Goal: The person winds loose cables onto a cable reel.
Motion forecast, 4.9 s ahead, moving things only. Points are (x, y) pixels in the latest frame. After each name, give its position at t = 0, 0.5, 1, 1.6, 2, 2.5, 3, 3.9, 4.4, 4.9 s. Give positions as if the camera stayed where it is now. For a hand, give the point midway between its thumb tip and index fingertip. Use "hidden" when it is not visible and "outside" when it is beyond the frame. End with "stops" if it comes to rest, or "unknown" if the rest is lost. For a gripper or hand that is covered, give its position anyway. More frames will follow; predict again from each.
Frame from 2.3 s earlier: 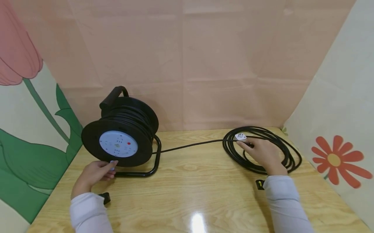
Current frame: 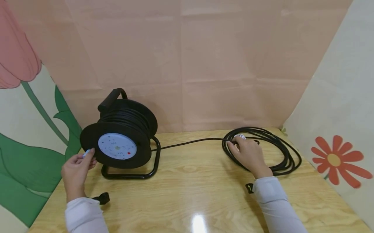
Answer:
black cable with white plug: (227, 146) (227, 143) (226, 142) (227, 139) (233, 134) (231, 135) (229, 136) (228, 139) stops
left hand: (102, 154) (94, 146) (92, 141) (97, 135) (101, 131) (112, 129) (122, 129) (144, 136) (147, 138) (153, 146)
right hand: (240, 144) (238, 148) (235, 147) (232, 145) (225, 136) (220, 136) (217, 140) (214, 146) (215, 149) (213, 151)

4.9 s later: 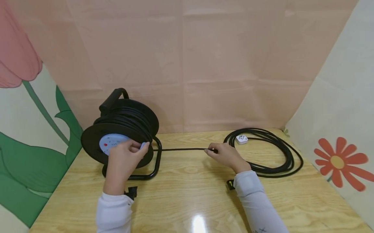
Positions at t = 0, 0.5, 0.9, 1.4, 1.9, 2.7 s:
black cable with white plug: (230, 142) (231, 143) (231, 144) (231, 142) (232, 149) (233, 150)
left hand: (155, 147) (158, 153) (159, 157) (159, 159) stops
right hand: (215, 152) (214, 152) (213, 155) (225, 154) (250, 162) (273, 157)

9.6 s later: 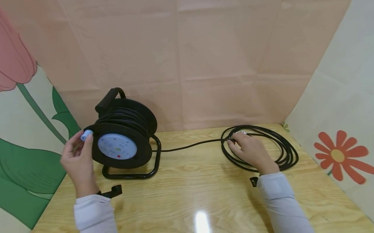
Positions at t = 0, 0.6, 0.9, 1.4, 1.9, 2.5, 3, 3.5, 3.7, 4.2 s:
left hand: (96, 134) (103, 131) (109, 131) (120, 130) (129, 131) (144, 137) (153, 147) (157, 155) (157, 160) (154, 168)
right hand: (240, 144) (239, 146) (238, 146) (233, 146) (229, 147) (226, 150) (224, 152) (219, 155) (214, 157) (201, 158)

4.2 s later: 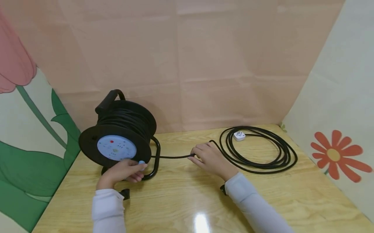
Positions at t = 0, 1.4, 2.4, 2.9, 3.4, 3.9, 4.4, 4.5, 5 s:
left hand: (154, 169) (140, 172) (139, 172) (136, 172) (129, 171) (123, 169) (118, 167) (117, 167) (111, 164)
right hand: (200, 158) (191, 160) (243, 159) (280, 154) (270, 141) (268, 145) (263, 146) (262, 147) (255, 147)

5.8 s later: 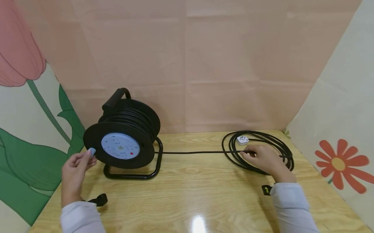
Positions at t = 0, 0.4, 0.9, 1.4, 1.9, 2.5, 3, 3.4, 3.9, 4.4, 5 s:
left hand: (101, 154) (98, 150) (96, 143) (97, 139) (100, 135) (104, 131) (115, 129) (123, 128) (142, 132) (146, 135) (152, 140)
right hand: (252, 155) (247, 155) (246, 156) (246, 155) (241, 157) (243, 158) (242, 159) (242, 159) (239, 160) (239, 159) (245, 153)

